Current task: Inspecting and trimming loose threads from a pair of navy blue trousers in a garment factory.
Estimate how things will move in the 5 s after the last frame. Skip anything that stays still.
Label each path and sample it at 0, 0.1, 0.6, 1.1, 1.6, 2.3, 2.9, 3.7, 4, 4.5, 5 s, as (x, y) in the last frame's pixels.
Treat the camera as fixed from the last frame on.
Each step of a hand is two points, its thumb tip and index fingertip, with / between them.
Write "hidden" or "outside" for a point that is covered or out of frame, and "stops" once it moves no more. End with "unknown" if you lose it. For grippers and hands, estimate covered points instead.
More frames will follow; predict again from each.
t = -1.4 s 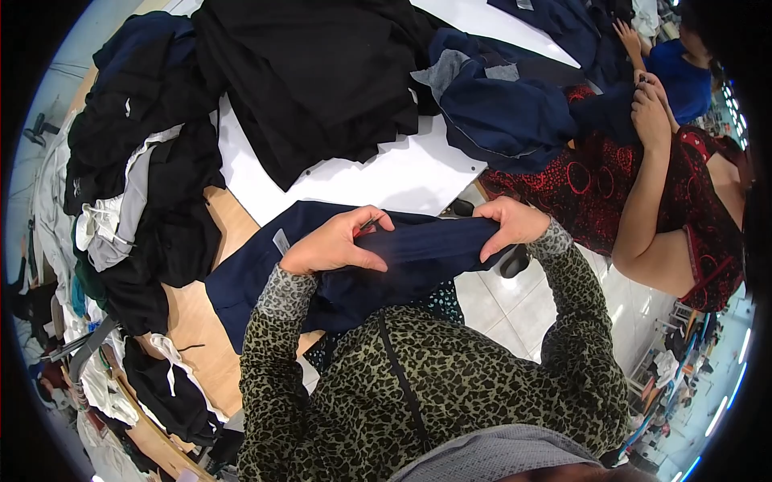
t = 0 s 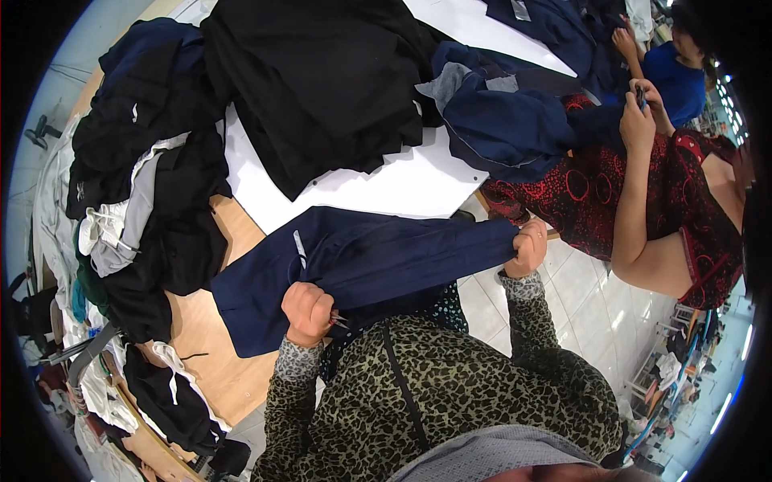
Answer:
navy blue trousers: (356, 268) (354, 267) (350, 262) (332, 252) (328, 254) (334, 253) (334, 251) (332, 255) stops
metal thread snips: (339, 321) (340, 319) (346, 311) (360, 286) (365, 247) (373, 248) (379, 249) (375, 244) (385, 249) (416, 235) (399, 236)
left hand: (334, 299)/(328, 297) (334, 297)/(330, 294) (338, 291)/(335, 287) (362, 277)/(355, 272) (394, 273)/(393, 244) (395, 290)/(402, 251) (396, 281)/(401, 265) (398, 272)/(400, 257) (402, 273)/(403, 257) (428, 249)/(420, 242) (405, 259)/(394, 224)
right hand: (503, 244)/(517, 243) (503, 245)/(516, 241) (502, 238)/(513, 238) (491, 233)/(497, 224) (418, 269)/(398, 226) (450, 263)/(430, 242) (441, 270)/(433, 262) (427, 270)/(421, 249) (426, 262)/(425, 249) (423, 262)/(428, 252) (421, 253)/(424, 245)

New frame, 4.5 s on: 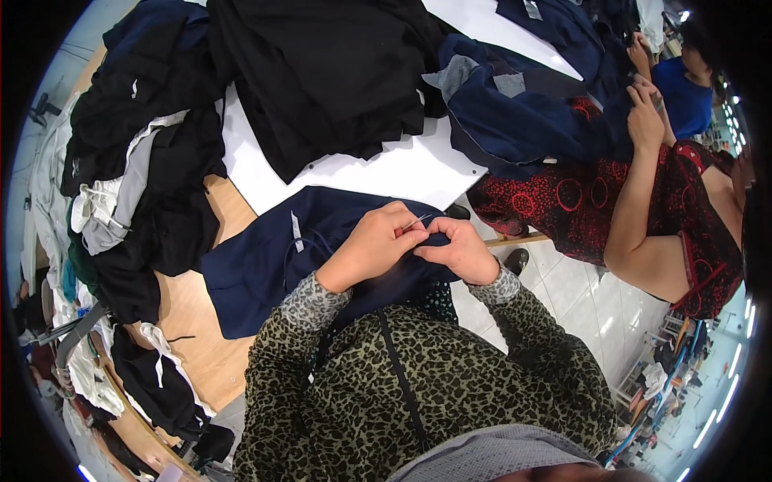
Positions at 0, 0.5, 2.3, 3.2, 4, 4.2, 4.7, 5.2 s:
metal thread snips: (413, 223) (395, 223) (393, 227) (384, 229) (387, 259) (372, 282) (357, 254) hidden
left hand: (423, 237)/(416, 231) (400, 247)/(391, 211) (416, 246)/(413, 231) (411, 249)/(404, 233) (386, 258)/(380, 248) (364, 269)/(367, 261) (361, 256)/(355, 244) (416, 249)/(413, 224)
right hand: (417, 251)/(423, 241) (416, 242)/(419, 235) (432, 251)/(427, 230) (428, 250)/(425, 225) (445, 240)/(448, 229) (456, 240)/(460, 229) (440, 236)/(442, 220) (428, 248)/(424, 233)

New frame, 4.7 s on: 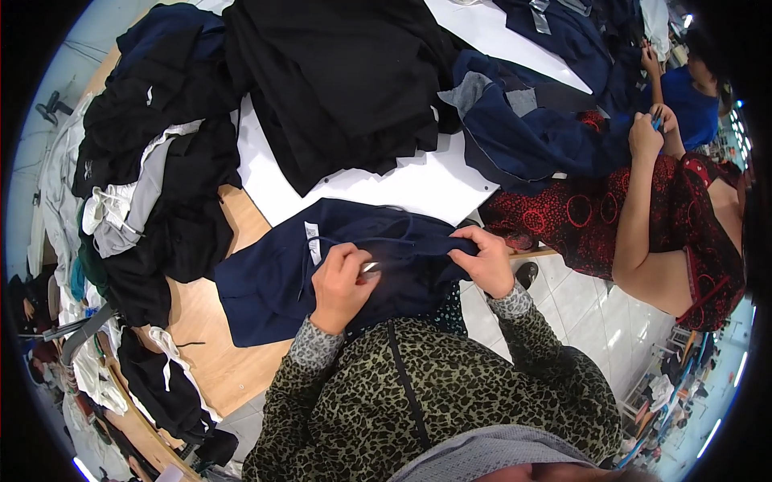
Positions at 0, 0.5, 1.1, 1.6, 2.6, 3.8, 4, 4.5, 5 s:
navy blue trousers: (344, 241) (340, 257) (337, 261) (336, 263) (333, 261) (334, 255) (334, 254) (350, 290) (357, 288)
metal thread snips: (369, 269) hidden hidden (413, 233) (412, 224) (421, 216) (422, 213) (417, 235) (422, 235)
left hand: (373, 270)/(367, 258) (428, 264)/(425, 240) (421, 264)/(418, 246) (430, 247)/(426, 241) (429, 231)/(426, 232) (431, 229)/(426, 231) (431, 226)/(425, 227) (422, 253)/(410, 228) (429, 255)/(416, 232)
right hand: (451, 252)/(454, 236) (439, 263)/(435, 249) (431, 261)/(426, 248) (432, 260)/(432, 252) (425, 257)/(424, 247) (431, 251)/(429, 241) (432, 249)/(430, 240) (436, 245)/(433, 235) (438, 245)/(435, 234)

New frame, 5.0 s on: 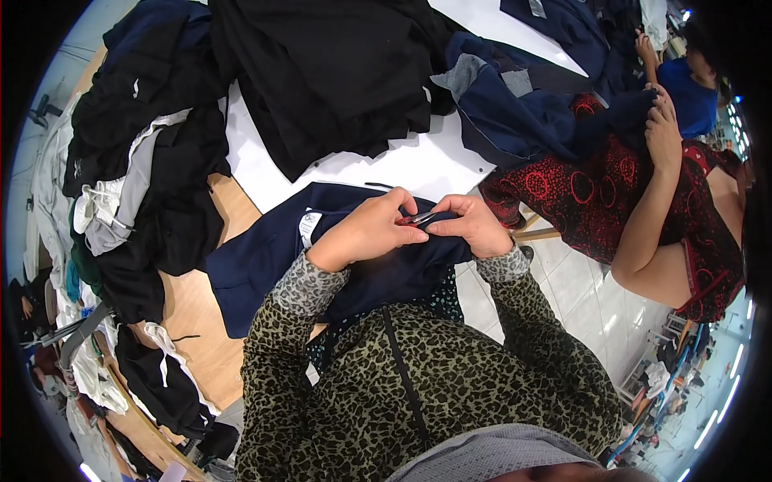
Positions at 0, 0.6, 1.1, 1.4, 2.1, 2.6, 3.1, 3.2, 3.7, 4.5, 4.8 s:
navy blue trousers: (350, 275) (350, 272) (350, 271) (327, 245) (329, 247) (328, 248) (326, 248) (327, 247) (319, 238) (320, 239) (323, 245)
metal thread snips: (416, 218) (415, 217) (416, 210) (406, 217) (391, 227) (391, 231) (388, 227) (384, 229) (358, 247) (358, 240) (369, 243)
left hand: (423, 239)/(410, 216) (421, 236)/(409, 215) (422, 229)/(412, 207) (423, 239)/(419, 214) (411, 251)/(406, 230) (413, 247)/(403, 231) (413, 247)/(405, 228) (410, 248)/(403, 229) (382, 248)/(377, 232) (390, 250)/(385, 231) (403, 254)/(401, 236)
right hand: (432, 228)/(429, 218) (433, 229)/(429, 218) (432, 227)/(429, 216) (434, 233)/(427, 219) (436, 246)/(441, 233) (439, 244)/(451, 242) (436, 244)/(448, 234) (432, 245)/(441, 226) (431, 251)/(435, 219) (433, 242)/(432, 238) (432, 245)/(431, 236)

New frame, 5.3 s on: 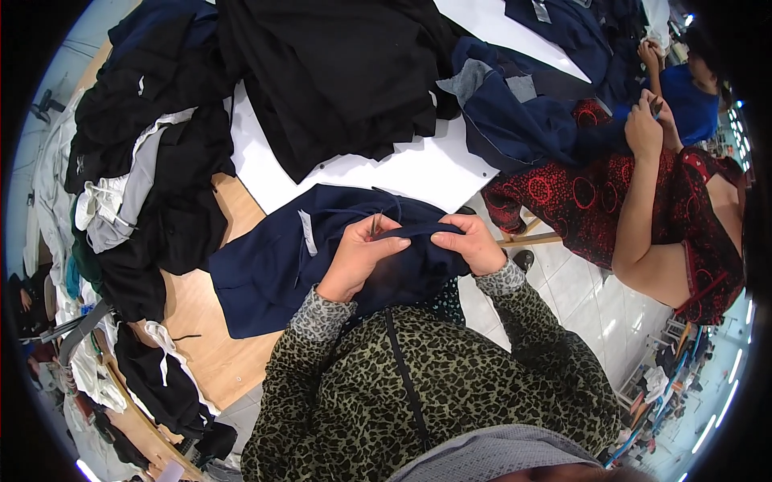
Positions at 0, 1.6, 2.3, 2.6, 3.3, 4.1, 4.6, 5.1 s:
navy blue trousers: (329, 247) (355, 264) (353, 262) (350, 260) (332, 246) stops
metal thread snips: (375, 225) (409, 198) (402, 191) (389, 200) (402, 222) (392, 231) stops
left hand: (405, 242)/(401, 233) (419, 211)/(398, 192) (408, 200)/(396, 184) (418, 218)/(413, 194) (423, 244)/(424, 224) (416, 250)/(415, 238) (417, 248)/(412, 234) (415, 241)/(413, 233)
right hand: (433, 238)/(429, 236) (427, 209)/(426, 202) (427, 211)/(425, 205) (438, 222)/(434, 211) (436, 237)/(433, 218) (436, 245)/(431, 234) (435, 245)/(429, 232) (433, 237)/(427, 235)

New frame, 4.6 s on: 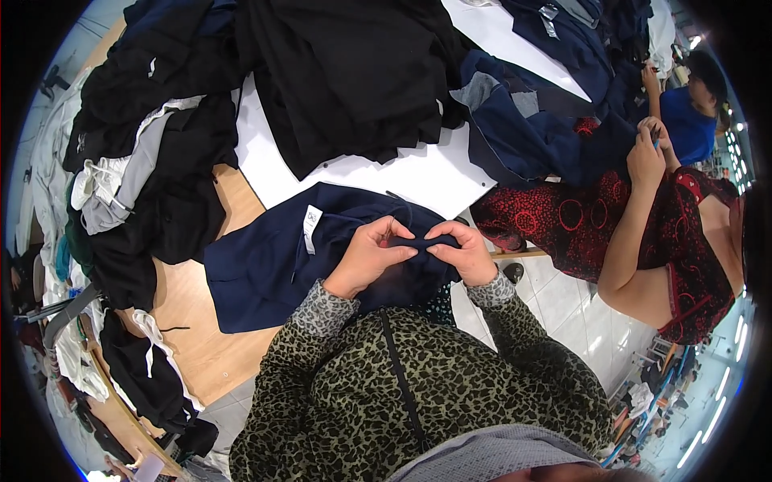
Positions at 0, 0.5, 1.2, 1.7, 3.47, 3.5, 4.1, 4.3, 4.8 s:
navy blue trousers: (330, 248) (331, 249) (343, 260) (335, 254) (320, 251) stops
metal thread snips: (387, 234) (388, 230) (319, 241) (272, 249) (357, 222) (357, 223) (363, 233) (362, 228) (367, 224)
left hand: (414, 251)/(411, 237) (413, 245)/(411, 237) (340, 237)/(344, 220) (292, 238)/(284, 234) (380, 207)/(368, 191) (377, 206)/(365, 191) (369, 209)/(362, 203) (377, 207)/(366, 200) (396, 217)/(374, 194)
right hand: (432, 250)/(427, 237) (430, 242)/(425, 239) (424, 269)/(414, 231) (463, 215)/(471, 197) (446, 210)/(427, 210) (448, 209)/(429, 210) (448, 206)/(440, 228) (432, 217)/(421, 239) (419, 231)/(417, 198)

